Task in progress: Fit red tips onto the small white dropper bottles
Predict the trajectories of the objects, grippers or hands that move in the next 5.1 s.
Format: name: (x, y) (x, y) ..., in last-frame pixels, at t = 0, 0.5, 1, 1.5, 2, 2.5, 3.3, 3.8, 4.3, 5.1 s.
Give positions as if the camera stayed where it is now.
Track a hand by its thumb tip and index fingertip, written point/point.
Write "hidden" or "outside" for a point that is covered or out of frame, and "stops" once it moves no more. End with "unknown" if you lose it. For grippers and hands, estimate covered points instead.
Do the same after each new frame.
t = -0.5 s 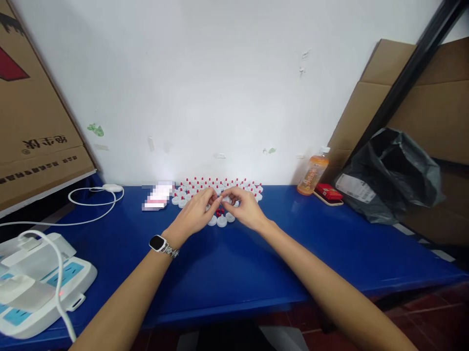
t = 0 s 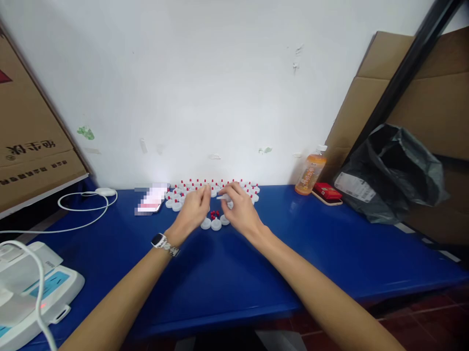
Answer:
small white dropper bottle: hidden hidden hidden hidden (225, 196) (237, 191) (222, 203) hidden hidden hidden
left hand: (209, 186)/(208, 200) (209, 206)/(211, 204) (200, 201)/(201, 203) (201, 201)/(202, 203) (219, 197)/(217, 202) (211, 184)/(209, 195) (208, 203)/(208, 208) (208, 201)/(207, 208) (215, 200)/(213, 203) (218, 195)/(217, 206)
right hand: (227, 199)/(220, 194) (221, 197)/(220, 198) (209, 194)/(212, 196) (214, 183)/(213, 183) (222, 199)/(219, 194) (234, 193)/(229, 187) (221, 197)/(222, 201) (227, 191)/(228, 192) (219, 203)/(215, 200) (223, 198)/(219, 202)

